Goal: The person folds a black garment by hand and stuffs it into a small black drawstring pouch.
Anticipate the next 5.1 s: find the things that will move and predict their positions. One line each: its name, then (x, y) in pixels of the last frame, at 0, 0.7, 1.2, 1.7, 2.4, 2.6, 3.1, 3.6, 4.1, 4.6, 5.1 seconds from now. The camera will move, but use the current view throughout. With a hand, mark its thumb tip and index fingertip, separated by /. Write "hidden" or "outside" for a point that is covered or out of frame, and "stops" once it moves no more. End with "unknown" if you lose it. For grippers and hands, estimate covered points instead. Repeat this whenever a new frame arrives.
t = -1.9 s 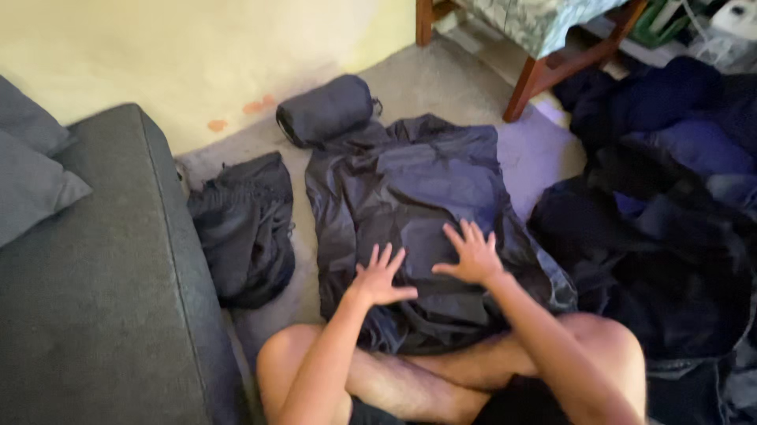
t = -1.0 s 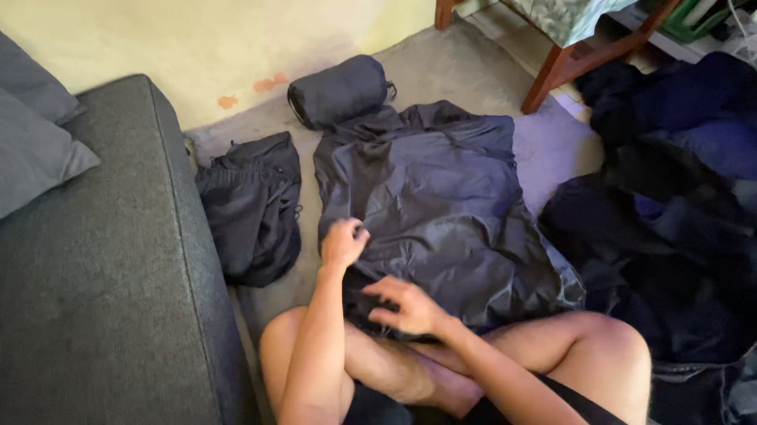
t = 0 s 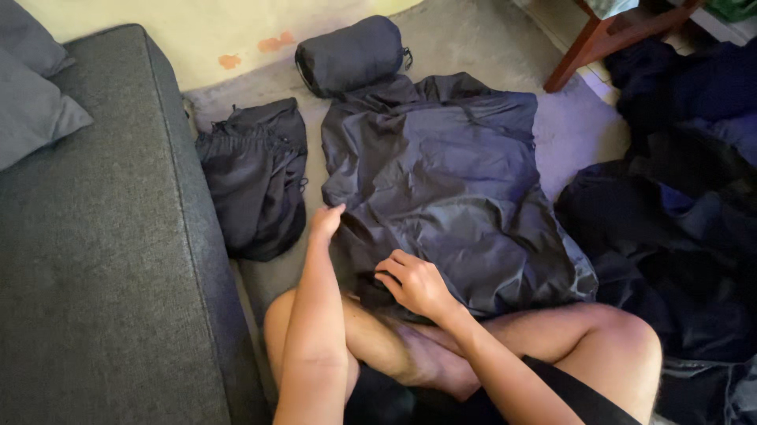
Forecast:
black nylon garment: (440, 198) (443, 201) (440, 202) (442, 207) (447, 202) (446, 202) (442, 200) (445, 196) (457, 195) (451, 203) (452, 200)
left hand: (347, 203)/(334, 210) (363, 222)/(337, 213) (349, 226)/(348, 209) (400, 254)/(387, 208) (353, 202)/(355, 201) (344, 229)/(342, 212) (347, 226)/(340, 225) (347, 208)/(350, 209) (354, 211)/(348, 215) (349, 208)/(350, 208) (344, 212)/(349, 210)
right hand: (381, 276)/(379, 271) (390, 280)/(379, 273) (387, 312)/(390, 305) (459, 239)/(456, 235) (429, 280)/(434, 281) (415, 290)/(402, 277) (397, 330)/(399, 325) (384, 327)/(380, 316) (356, 262)/(359, 264) (344, 199)/(330, 198) (344, 205)/(337, 205)

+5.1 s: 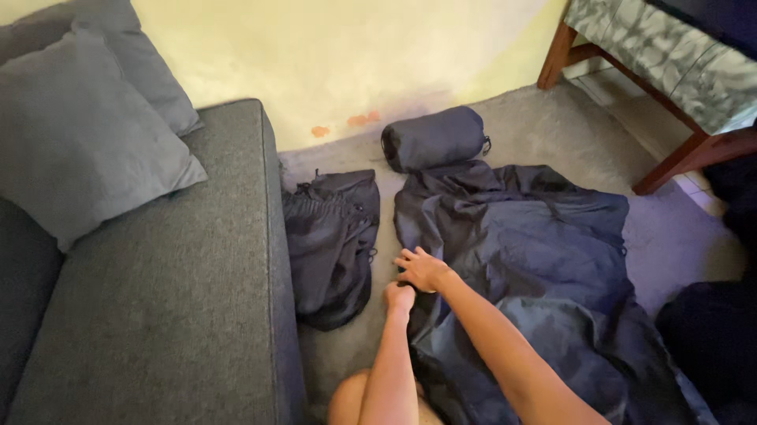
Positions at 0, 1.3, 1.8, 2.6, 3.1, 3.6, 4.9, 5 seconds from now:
black nylon garment: (526, 295) (545, 295) (550, 300) (564, 308) (574, 307) (559, 298) stops
left hand: (406, 288)/(410, 286) (437, 298)/(421, 264) (444, 271)/(406, 267) (528, 322)/(518, 294) (530, 321)/(534, 305) (498, 284)/(489, 242) (513, 306)/(519, 263) (515, 304)/(516, 264)
right hand: (407, 282)/(400, 280) (406, 235)/(409, 225) (439, 193)/(431, 176) (519, 210)/(514, 186) (476, 199)/(472, 187) (474, 204)/(480, 191) (505, 196)/(522, 177) (512, 220)/(526, 199)

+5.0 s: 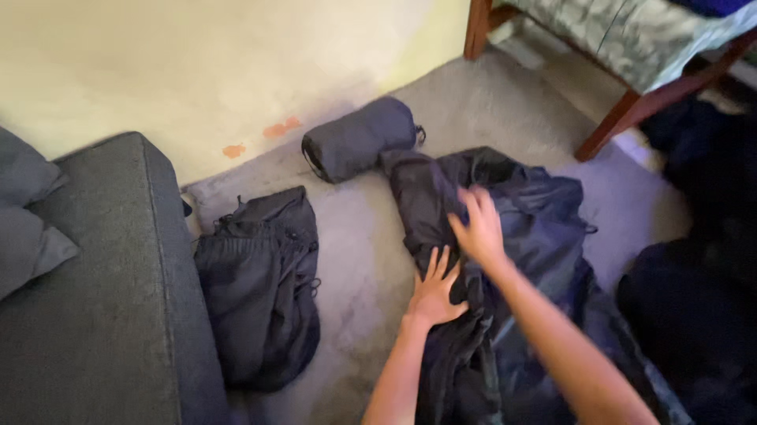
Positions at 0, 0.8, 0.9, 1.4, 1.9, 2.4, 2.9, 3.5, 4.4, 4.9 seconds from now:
black nylon garment: (511, 295) (517, 323) (517, 320) (523, 320) (515, 311) (512, 310) (500, 284) (516, 299) (520, 307) (513, 301)
left hand: (467, 306)/(462, 263) (469, 392)/(471, 323) (477, 396)/(473, 333) (516, 398)/(486, 323) (533, 424)/(518, 338) (497, 353)/(501, 336) (486, 319)/(462, 275) (487, 331)/(478, 267) (497, 343)/(484, 274) (467, 322)/(426, 290)
right hand: (450, 217)/(460, 193) (487, 352)/(479, 339) (481, 355)/(485, 348) outside/(479, 408) outside/(531, 420) (474, 298)/(473, 289) (456, 251)/(453, 236) (471, 209)/(472, 186) outside/(486, 371) outside/(482, 361)

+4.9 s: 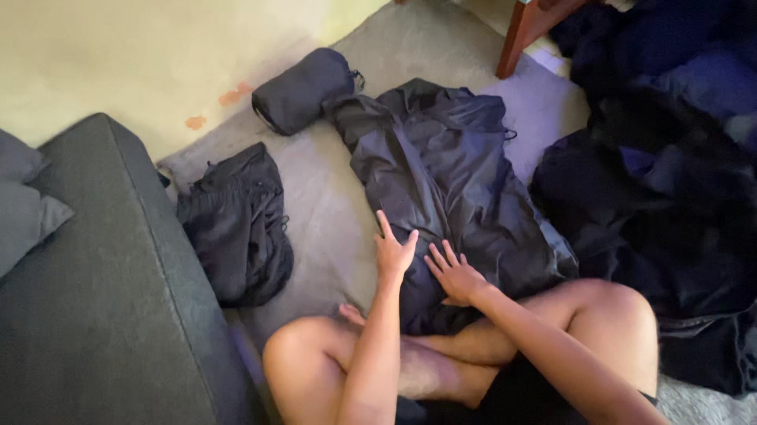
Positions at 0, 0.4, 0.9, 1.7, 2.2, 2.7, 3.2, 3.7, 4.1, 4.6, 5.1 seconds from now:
black nylon garment: (447, 207) (448, 200) (429, 201) (428, 202) (428, 201) (428, 197) (408, 197) (412, 193) (420, 200) (425, 210) (434, 210)
left hand: (414, 231)/(378, 212) (396, 238)/(382, 229) (406, 239)/(408, 227) (426, 246)/(424, 229) (463, 268)/(455, 237) (459, 261)/(452, 243) (408, 221)/(417, 221) (447, 252)/(423, 210) (446, 226)/(435, 213) (435, 181)/(417, 172) (454, 133)/(436, 136)
right hand: (447, 306)/(428, 259) (433, 296)/(415, 250) (401, 302)/(401, 259) (472, 252)/(494, 241) (474, 249)/(499, 240) (474, 252)/(499, 222) (412, 277)/(428, 229) (463, 227)/(483, 223) (451, 199)/(469, 189) (478, 156)/(493, 153) (459, 128)/(449, 123)

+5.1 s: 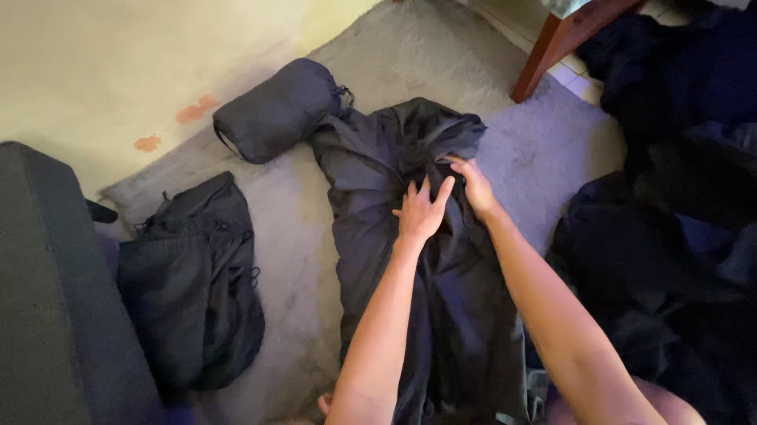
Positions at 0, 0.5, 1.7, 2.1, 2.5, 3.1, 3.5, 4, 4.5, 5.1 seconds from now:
black nylon garment: (426, 266) (423, 258) (439, 250) (439, 253) (438, 250) (435, 243) (434, 242) (429, 245) (419, 247) (410, 245)
left hand: (453, 180)/(430, 175) (439, 177)/(420, 167) (470, 210)/(447, 181) (465, 189)/(440, 167) (468, 184)/(443, 155) (450, 170)/(420, 152) (449, 188)/(433, 148) (482, 206)/(451, 177) (418, 209)/(409, 178) (418, 196)/(403, 179)
right hand: (458, 165)/(445, 156) (471, 165)/(475, 158) (531, 135)/(537, 131) (500, 132)/(502, 116) (486, 140)/(493, 124) (488, 129)/(496, 123) (480, 137)/(495, 133) (466, 122)/(477, 115) (407, 126)/(415, 119) (367, 145)/(381, 140)

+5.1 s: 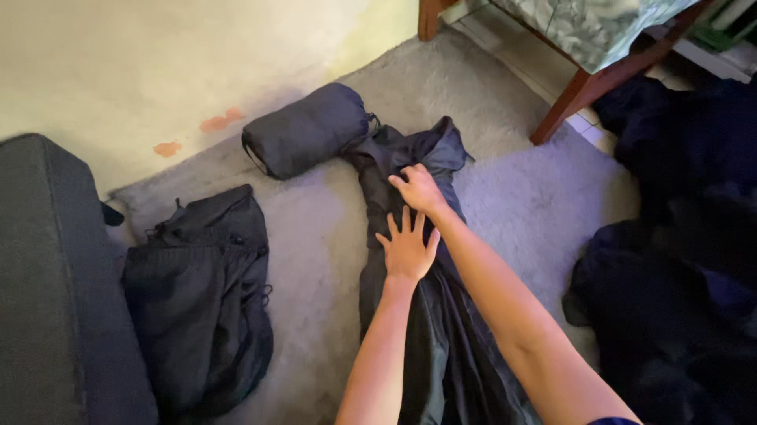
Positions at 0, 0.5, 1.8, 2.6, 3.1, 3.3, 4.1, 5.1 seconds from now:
black nylon garment: (423, 277) (428, 279) (417, 283) (418, 288) (416, 291) (416, 294) (420, 284) (423, 291)
left hand: (438, 230)/(423, 213) (437, 223)/(419, 215) (430, 232)/(428, 206) (419, 301)/(414, 271) (420, 301)/(415, 271) (421, 303)/(414, 271) (389, 404)/(398, 391) (397, 380)/(399, 335)
right hand: (388, 176)/(401, 173) (443, 280)/(470, 249) (394, 370)/(390, 346) (497, 385)/(478, 365) outside outside outside (421, 368)/(416, 343)

